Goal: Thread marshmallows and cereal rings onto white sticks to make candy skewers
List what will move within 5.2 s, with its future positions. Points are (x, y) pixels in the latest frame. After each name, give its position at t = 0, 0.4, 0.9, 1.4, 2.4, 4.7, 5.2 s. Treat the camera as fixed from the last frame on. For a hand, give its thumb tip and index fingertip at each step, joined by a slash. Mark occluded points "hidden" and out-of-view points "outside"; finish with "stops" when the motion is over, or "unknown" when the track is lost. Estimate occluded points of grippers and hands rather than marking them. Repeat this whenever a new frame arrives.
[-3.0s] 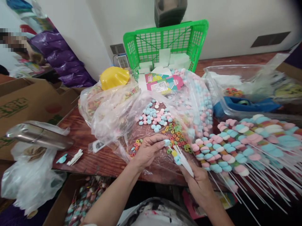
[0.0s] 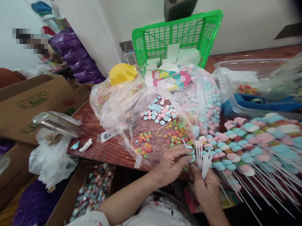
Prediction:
bunch of white sticks: (203, 161) (205, 161) (196, 160) (184, 162) (189, 162) hidden (194, 160)
candy skewer stick: (191, 156) (193, 152) (187, 152) (178, 153) (180, 150) hidden (185, 149)
blue marshmallow: (190, 153) (191, 146) (184, 146) hidden hidden hidden hidden
left hand: (189, 157)/(193, 151) (172, 145)/(174, 140) (170, 148)/(174, 142) (169, 146)/(174, 142) (156, 137)/(161, 133) (164, 125)/(166, 125) (177, 132)/(178, 129)
right hand: (193, 165)/(192, 173) (194, 160)/(196, 171) (193, 164)/(189, 164) (193, 168)/(183, 158) (192, 166)/(185, 159) unknown

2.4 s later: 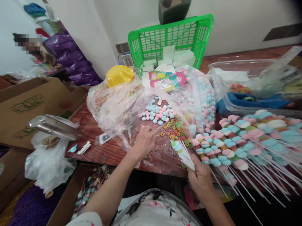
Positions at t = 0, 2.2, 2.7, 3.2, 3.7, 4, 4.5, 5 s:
bunch of white sticks: (187, 159) hidden (192, 157) (190, 159) (188, 158) (192, 157) (193, 158) (188, 160)
candy skewer stick: (178, 148) hidden (183, 147) (181, 148) (183, 149) (187, 150) (184, 146) (183, 147)
blue marshmallow: hidden hidden (173, 130) (171, 134) (180, 142) (184, 145) (180, 138) hidden
left hand: (155, 136)/(159, 133) (162, 124)/(164, 125) (174, 131)/(176, 128) (171, 135)/(173, 131) (174, 140)/(180, 136) (180, 144)/(185, 141) (166, 124)/(168, 124) (178, 135)/(181, 132)

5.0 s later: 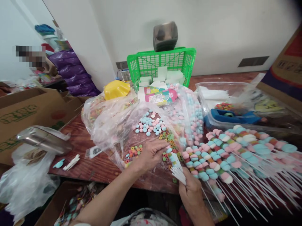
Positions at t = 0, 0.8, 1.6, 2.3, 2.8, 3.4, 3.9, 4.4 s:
bunch of white sticks: (179, 175) (178, 178) (193, 173) (203, 174) (189, 172) (172, 170) (174, 164) (174, 165)
candy skewer stick: (175, 161) (178, 162) (189, 160) (194, 171) hidden hidden hidden hidden
left hand: (168, 149)/(171, 146) (171, 149)/(173, 144) (180, 157)/(183, 145) (157, 165)/(161, 159) (146, 132)/(145, 136) (144, 129)/(145, 130) (146, 133)/(149, 131) (149, 139)/(151, 138)
right hand: (184, 177)/(177, 168) (193, 186)/(182, 177) (196, 180)/(193, 173) (216, 184)/(210, 171) unknown

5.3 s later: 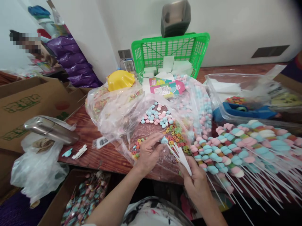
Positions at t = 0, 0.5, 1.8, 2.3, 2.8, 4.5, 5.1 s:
bunch of white sticks: (184, 159) (184, 161) (203, 158) (191, 157) (186, 161) (200, 160) (183, 166)
candy skewer stick: (173, 153) (175, 155) (190, 153) (182, 154) (178, 158) (187, 154) (176, 159)
blue marshmallow: (165, 141) (168, 143) (190, 153) (183, 154) (179, 158) (187, 156) (176, 160)
left hand: (165, 145)/(165, 137) (165, 146)/(170, 141) (167, 140)/(171, 140) (169, 145)/(173, 145) (168, 146)/(171, 142) (157, 126)/(158, 125) (152, 120)/(154, 121)
right hand: (182, 165)/(179, 163) (181, 165)/(177, 157) (194, 163)/(190, 164) (190, 163)/(185, 163) (186, 166)/(181, 164) (190, 164)/(186, 161) (186, 170)/(180, 156)

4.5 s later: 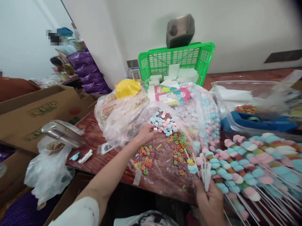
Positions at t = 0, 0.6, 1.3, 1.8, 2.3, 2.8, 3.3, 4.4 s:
bunch of white sticks: (206, 175) (188, 180) (204, 176) (198, 181) (192, 177) (194, 174) (200, 175) (220, 176)
candy skewer stick: (192, 167) (179, 171) (189, 169) (186, 172) (182, 171) (183, 169) (186, 170) (199, 160)
blue marshmallow: (193, 169) (180, 172) (190, 171) (187, 174) (183, 174) (183, 172) (187, 172) (200, 165)
white marshmallow: hidden hidden (178, 147) (174, 150) (174, 149) (178, 154) (179, 157) hidden
left hand: (161, 134)/(162, 132) (156, 127)/(158, 129) (181, 152)/(178, 144) (176, 155)/(174, 146) (175, 153)/(174, 147) (177, 157)/(180, 153) (182, 160)/(185, 153) (173, 149)/(175, 150)
right hand: (195, 178)/(192, 174) (191, 184)/(184, 168) (195, 179)/(189, 175) (196, 184)/(188, 178) (191, 182)/(185, 180) (187, 179)/(183, 175) (191, 181)/(186, 174) (202, 176)/(201, 184)

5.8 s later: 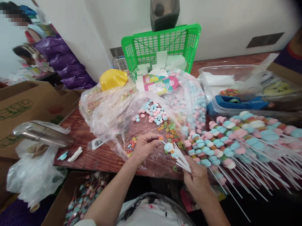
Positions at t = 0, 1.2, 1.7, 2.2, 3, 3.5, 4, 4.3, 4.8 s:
bunch of white sticks: (182, 160) (184, 159) (185, 159) (183, 160) (182, 157) (179, 157) (187, 154) (184, 157) (185, 159)
candy skewer stick: (172, 151) (172, 152) (173, 153) (172, 151) (172, 149) (171, 149) (177, 148) stops
orange cereal ring: (161, 138) (163, 141) (165, 142) (167, 143) (167, 142) (167, 143) (172, 140) (168, 142) (171, 141)
pink marshmallow: hidden hidden hidden hidden (161, 134) (165, 137) (168, 135) (163, 137) (167, 135)
left hand: (163, 142)/(162, 139) (163, 141)/(163, 140) (170, 148)/(171, 148) (151, 121)/(155, 121) (162, 135)/(162, 131) (165, 140)/(167, 137) (153, 130)/(155, 123) (158, 128)/(160, 127) (164, 133)/(164, 131)
right hand: (188, 167)/(178, 160) (182, 165)/(176, 157) (180, 163)/(176, 157) (185, 163)/(178, 156) (181, 161)/(175, 156) (184, 163)/(177, 158) (185, 160)/(181, 159) (183, 160)/(178, 158) (186, 163)/(179, 156)

